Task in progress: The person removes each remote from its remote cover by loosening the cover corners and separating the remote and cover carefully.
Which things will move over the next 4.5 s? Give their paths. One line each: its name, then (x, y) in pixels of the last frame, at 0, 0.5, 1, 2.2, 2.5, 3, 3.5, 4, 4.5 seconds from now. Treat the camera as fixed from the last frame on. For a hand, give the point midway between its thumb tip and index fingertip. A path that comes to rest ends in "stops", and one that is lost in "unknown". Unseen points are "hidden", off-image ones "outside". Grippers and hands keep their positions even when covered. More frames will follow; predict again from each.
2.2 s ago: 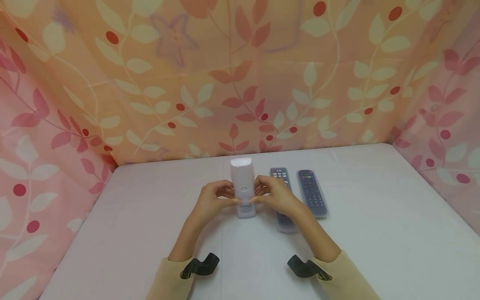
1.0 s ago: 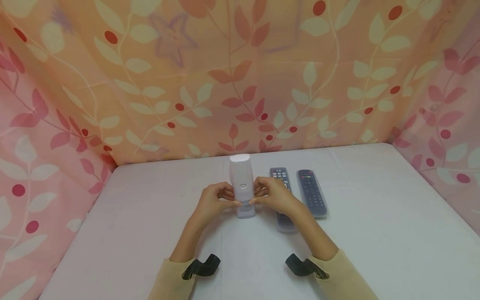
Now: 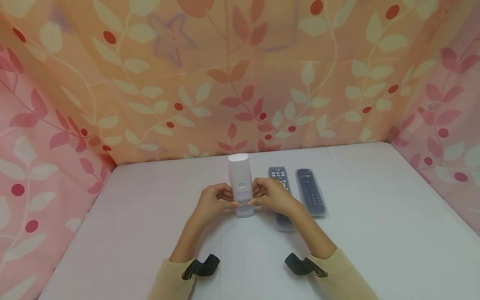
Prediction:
translucent silicone remote cover: (244, 202) (243, 202) (243, 199) (239, 198) (239, 198) (235, 196) (233, 194) (235, 188) (236, 185)
left hand: (236, 202) (237, 201) (238, 196) (237, 195) (235, 195) (230, 193) (228, 189) (221, 186) (210, 189)
right hand: (250, 200) (249, 199) (249, 188) (256, 171) (255, 172) (258, 173) (259, 178) (264, 174) (268, 172)

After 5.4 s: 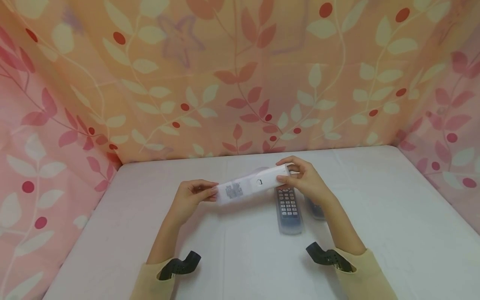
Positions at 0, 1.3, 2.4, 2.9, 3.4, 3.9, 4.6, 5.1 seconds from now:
white remote control: (254, 183) (256, 183) (262, 179) (265, 177) (264, 177) (264, 178) (267, 176) (269, 176)
translucent silicone remote cover: (241, 187) (240, 187) (235, 187) (235, 185) (235, 187) (234, 187) (231, 186) (229, 187)
left hand: (215, 190) (212, 191) (205, 188) (213, 186) (219, 187) (216, 187) (213, 186) (210, 185)
right hand: (276, 173) (279, 173) (287, 171) (289, 168) (288, 168) (288, 169) (291, 168) (293, 167)

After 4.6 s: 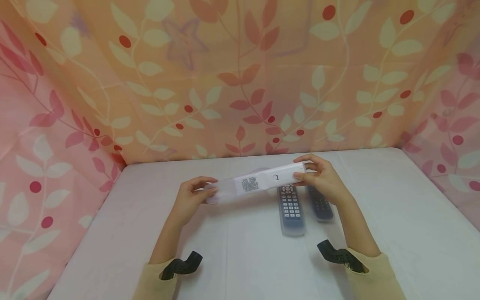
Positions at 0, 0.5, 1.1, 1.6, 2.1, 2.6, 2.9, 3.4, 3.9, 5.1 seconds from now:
translucent silicone remote cover: (234, 187) (231, 188) (231, 187) (231, 187) (229, 187) (229, 187) (229, 187) (229, 185) (227, 199) (224, 205)
left hand: (216, 187) (213, 186) (211, 187) (210, 187) (208, 186) (207, 186) (206, 186) (209, 188) (222, 196) (224, 194)

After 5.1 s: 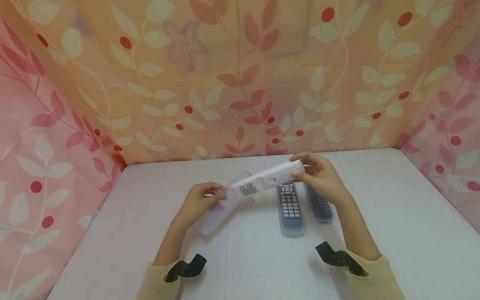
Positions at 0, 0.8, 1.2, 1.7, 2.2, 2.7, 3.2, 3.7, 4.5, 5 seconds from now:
white remote control: (269, 178) (275, 173) (274, 172) (275, 173) (274, 174) (272, 173) (271, 174) (269, 177) (264, 186) (260, 193)
translucent silicone remote cover: (223, 205) (214, 202) (209, 201) (199, 200) (185, 206) (172, 208) (167, 208) (161, 210) (152, 214) (148, 216)
left hand: (223, 194) (213, 191) (206, 187) (196, 187) (179, 190) (166, 190) (160, 193) (157, 197) (149, 204) (143, 205)
right hand: (291, 168) (300, 162) (300, 162) (299, 162) (292, 165) (286, 169) (280, 174) (279, 171) (276, 181) (270, 196)

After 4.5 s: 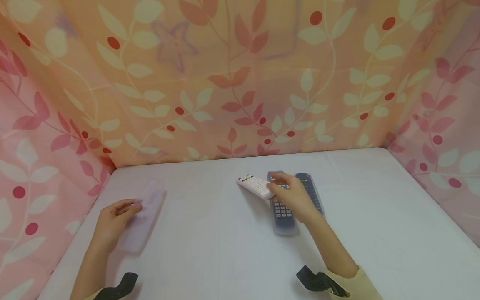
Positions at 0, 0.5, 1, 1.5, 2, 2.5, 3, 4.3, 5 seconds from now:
white remote control: (257, 187) (253, 194) (249, 198) (249, 200) stops
translucent silicone remote cover: (143, 217) (139, 219) (134, 220) (131, 222) stops
left hand: (140, 207) (133, 208) (129, 208) (122, 211) (118, 214) (117, 215) (115, 213) (167, 188) (203, 178)
right hand: (269, 181) (263, 196) (257, 205) (253, 212) (249, 213) (248, 213) (252, 206) (280, 179) (290, 175)

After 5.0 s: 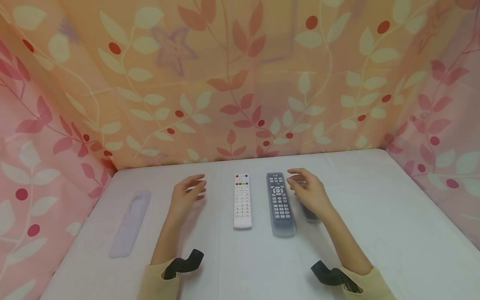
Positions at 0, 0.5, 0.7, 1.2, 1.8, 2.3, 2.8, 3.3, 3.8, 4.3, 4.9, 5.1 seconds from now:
gray remote with white buttons in a clear cover: (280, 203) (280, 203) (280, 203) (280, 203) (280, 203) (280, 203) (280, 204) (280, 204) (277, 200) (275, 196) (270, 193) (270, 191)
left hand: (203, 179) (224, 176) (231, 175) (243, 178) (260, 183) (267, 189) (270, 194) (273, 200) (269, 195) (265, 189) (261, 185) (261, 184)
right hand: (288, 176) (291, 174) (291, 174) (290, 176) (289, 179) (288, 184) (284, 192) (284, 196) (282, 192) (280, 187) (278, 180) (277, 179)

